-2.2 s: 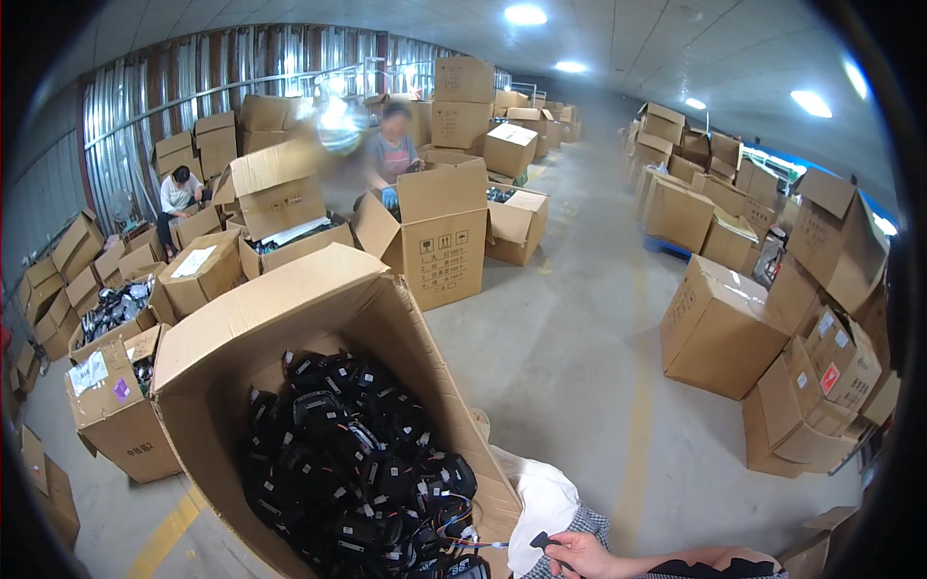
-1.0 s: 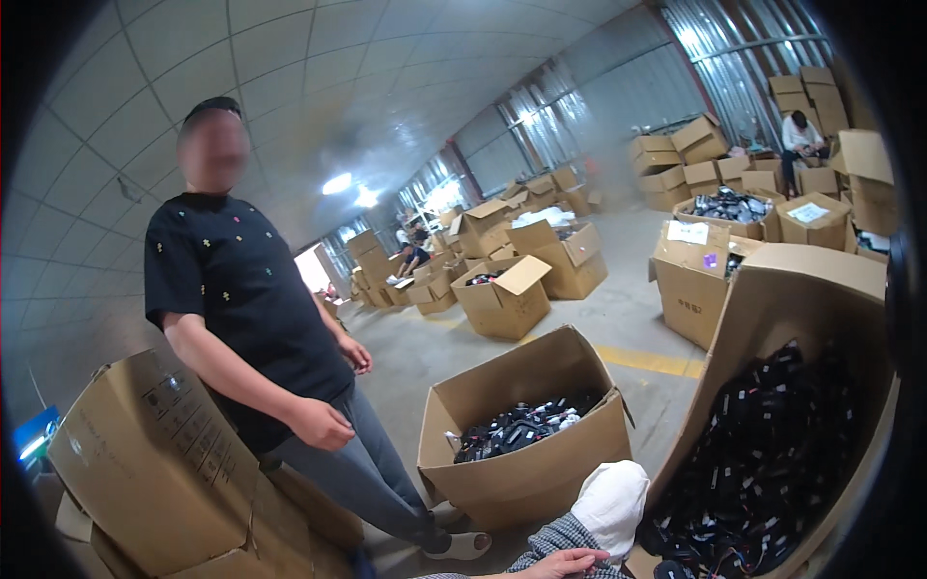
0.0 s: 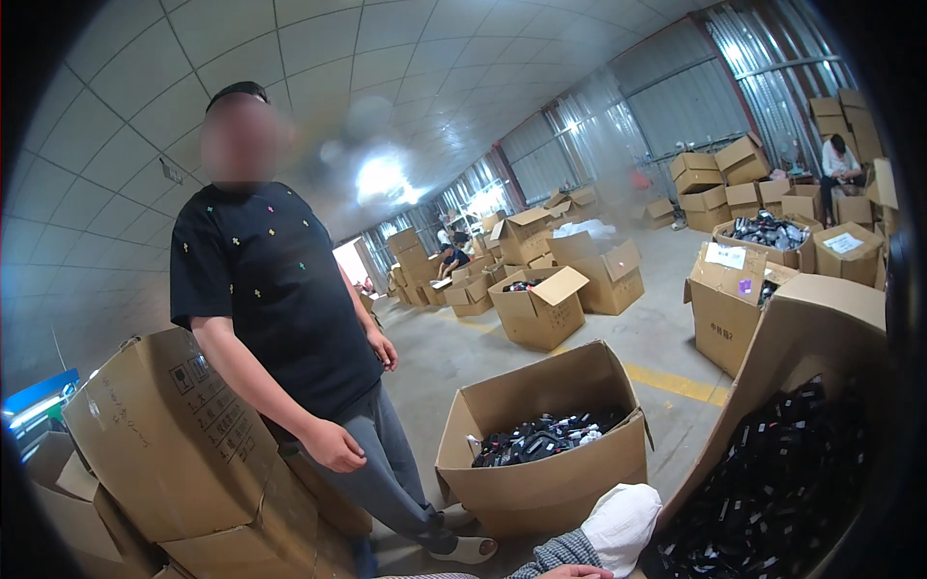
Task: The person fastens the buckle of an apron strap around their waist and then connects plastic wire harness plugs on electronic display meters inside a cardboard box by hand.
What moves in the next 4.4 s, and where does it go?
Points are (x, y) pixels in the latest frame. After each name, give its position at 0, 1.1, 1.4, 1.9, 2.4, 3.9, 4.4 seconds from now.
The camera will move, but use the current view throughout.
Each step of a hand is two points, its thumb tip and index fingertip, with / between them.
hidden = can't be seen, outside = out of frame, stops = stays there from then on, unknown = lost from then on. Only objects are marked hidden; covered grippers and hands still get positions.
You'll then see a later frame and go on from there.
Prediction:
right hand: outside outside outside outside outside outside (637, 554)/(636, 551)

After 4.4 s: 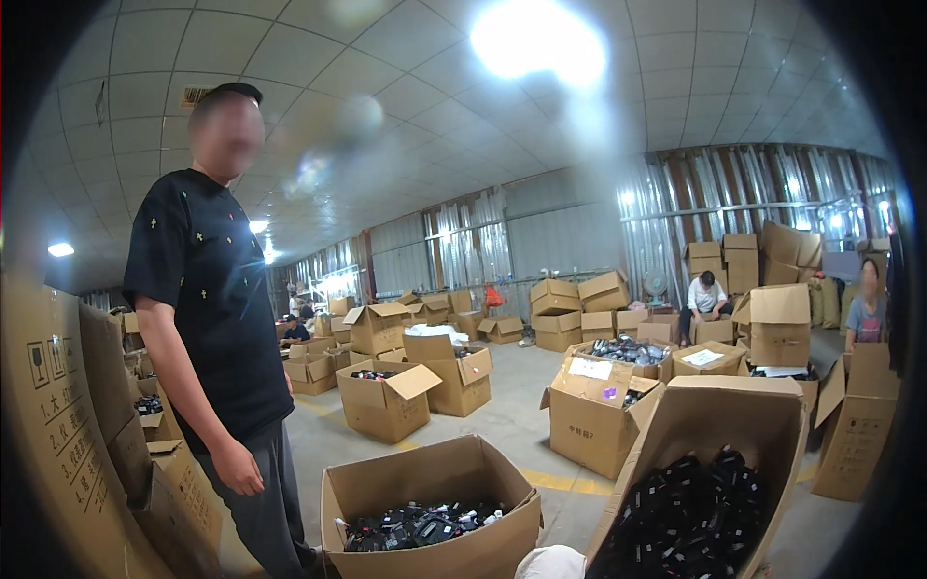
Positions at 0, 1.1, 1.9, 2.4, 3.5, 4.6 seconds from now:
multicolored test cable with white plugs: hidden outside outside outside outside (781, 522)
right hand: outside outside outside outside outside (809, 481)/(805, 470)

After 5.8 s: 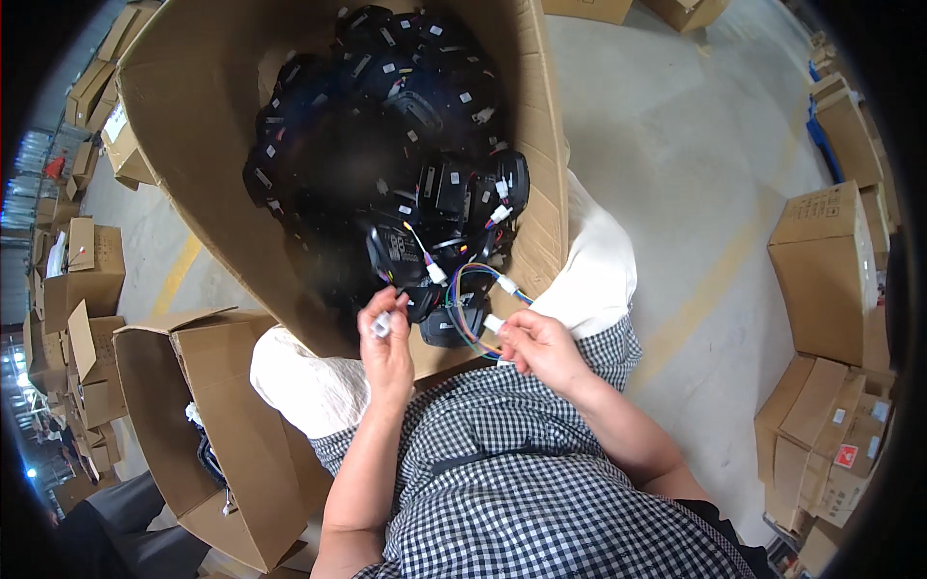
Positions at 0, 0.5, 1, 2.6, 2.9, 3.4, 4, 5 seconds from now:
multicolored test cable with white plugs: (466, 282) (456, 299) (465, 291) hidden hidden (485, 318) (476, 295) (483, 358)
black display meter with wire plugs: (395, 258) (389, 321) (390, 326) hidden hidden (406, 315) (384, 342) (372, 317)
left hand: (398, 313)/(391, 297) (440, 359)/(430, 343) (453, 380)/(441, 371) (436, 339)/(436, 328) (425, 339)/(425, 325) (444, 352)/(436, 315) (447, 386)/(442, 373) (424, 359)/(417, 354)
right hand: (502, 327)/(498, 339) (447, 357)/(454, 359) (454, 373)/(466, 375) (440, 324)/(452, 336) (431, 323)/(446, 334) (453, 331)/(464, 340) (436, 374)/(443, 383) (461, 303)/(463, 300)

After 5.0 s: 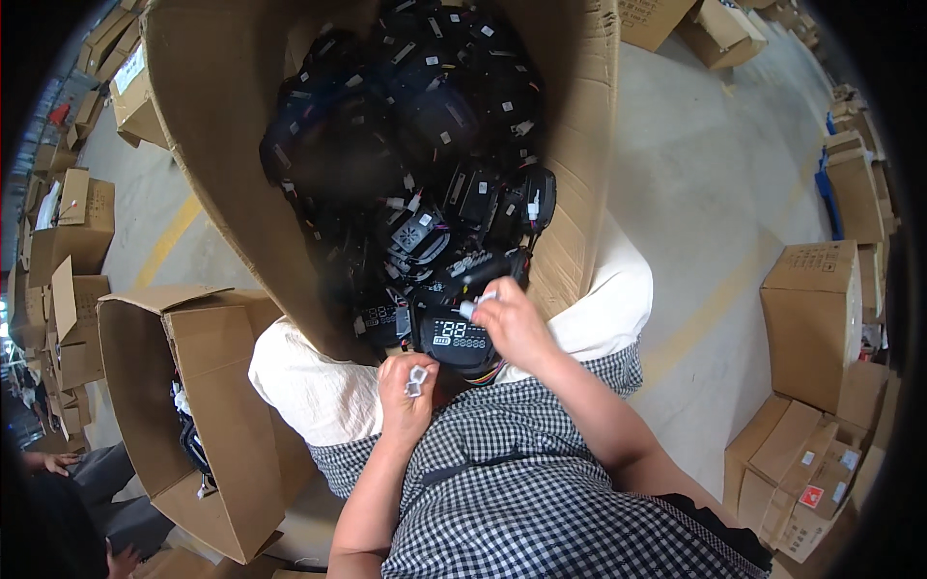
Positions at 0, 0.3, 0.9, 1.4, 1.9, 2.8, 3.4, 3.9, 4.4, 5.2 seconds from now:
multicolored test cable with white plugs: (492, 373) (505, 325) (499, 325) (489, 323) (465, 379) (460, 343) (461, 339) (456, 338) (460, 329) (467, 316)
rounded black display meter: (455, 336) (448, 318) (439, 324) (428, 324) (421, 307) (185, 443) (183, 441) (180, 437) (186, 442) hidden
left hand: (433, 370)/(427, 364) (457, 383)/(457, 353) (455, 397)/(455, 388) (453, 395)/(455, 390) (337, 299)/(348, 281) (161, 408)/(164, 405) (157, 402)/(160, 400) (156, 399)/(160, 398) (171, 413)/(165, 413) (187, 383)/(166, 359)
right hand: (476, 317)/(478, 313) (463, 385)/(459, 376) (481, 394)/(489, 391) (470, 390)/(473, 388) (497, 424)/(496, 416) (477, 375)/(478, 374) (478, 371)/(477, 370) (477, 371)/(476, 371) (480, 371)/(483, 371) (475, 394)/(480, 388)

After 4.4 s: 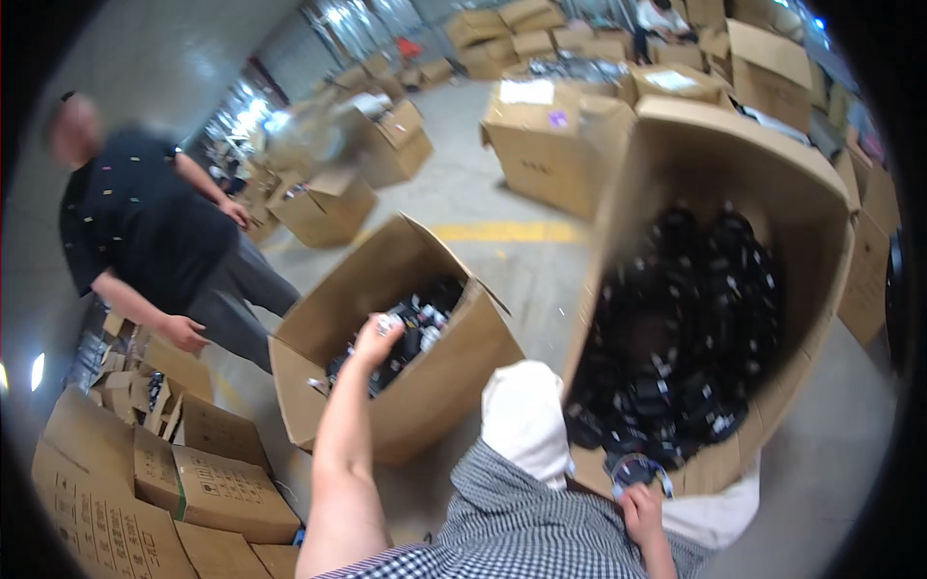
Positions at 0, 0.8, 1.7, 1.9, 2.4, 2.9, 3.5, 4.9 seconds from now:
rounded black display meter: hidden hidden (645, 411) (649, 419) (613, 444) (603, 456) (602, 458) (403, 230)
left hand: (400, 327)/(392, 322) (491, 334)/(504, 311) (631, 384)/(632, 374) (612, 435)/(619, 429) (589, 486)/(603, 477) (591, 494)/(608, 471) (576, 507)/(584, 499) (383, 169)/(355, 164)
right hand: (623, 498)/(624, 500) (609, 507)/(613, 507) (613, 511)/(618, 511) (616, 510)/(621, 509) (627, 489)/(626, 490) (609, 495)/(611, 495) (591, 507)/(593, 506) (672, 420)/(665, 419)

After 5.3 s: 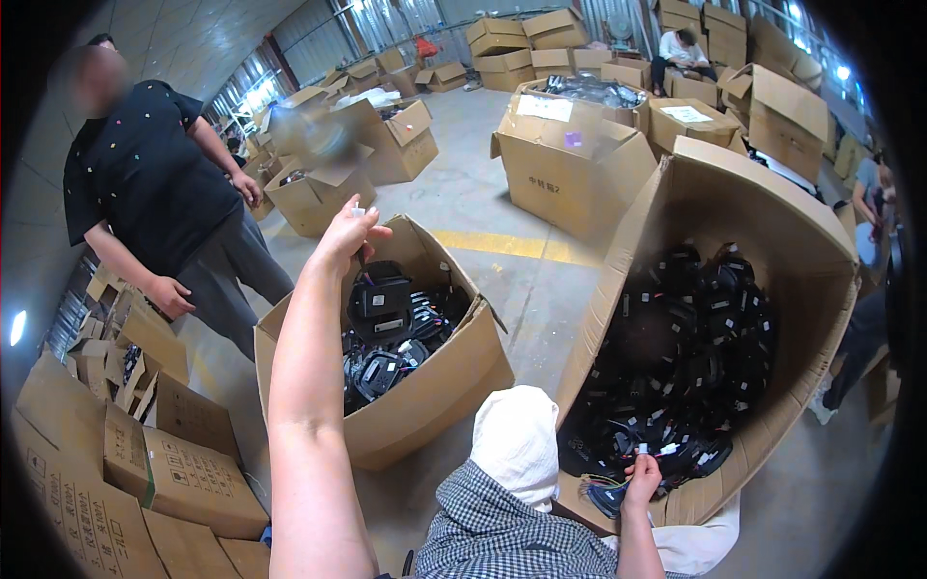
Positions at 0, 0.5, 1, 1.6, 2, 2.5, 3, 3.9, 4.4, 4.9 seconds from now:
multicolored test cable with white plugs: (605, 481) (606, 484) (594, 488) (591, 487) (592, 489) (591, 489) (596, 487) (590, 486) (635, 495) (637, 499)
rounded black display meter: (380, 295) (389, 292) (183, 467) (209, 440) (187, 452) (236, 401) (193, 424) (501, 503) (567, 436) (573, 473)
left hand: (377, 208)/(352, 197) (369, 205)/(352, 189) (122, 388)/(104, 387) (139, 394)/(118, 394) (122, 388)/(96, 370) (196, 307)/(188, 270) (105, 354)/(83, 351) (519, 466)/(533, 453) (611, 499)/(625, 479) (611, 519)/(631, 492)
right hand: (641, 454)/(634, 453) (603, 472)/(602, 468) (609, 462)/(608, 458) (605, 469)/(605, 463) (605, 471)/(604, 468) (609, 466)/(606, 463) (609, 466)/(606, 466) (600, 477)/(599, 471) (595, 489)/(603, 476) (591, 502)/(596, 489)

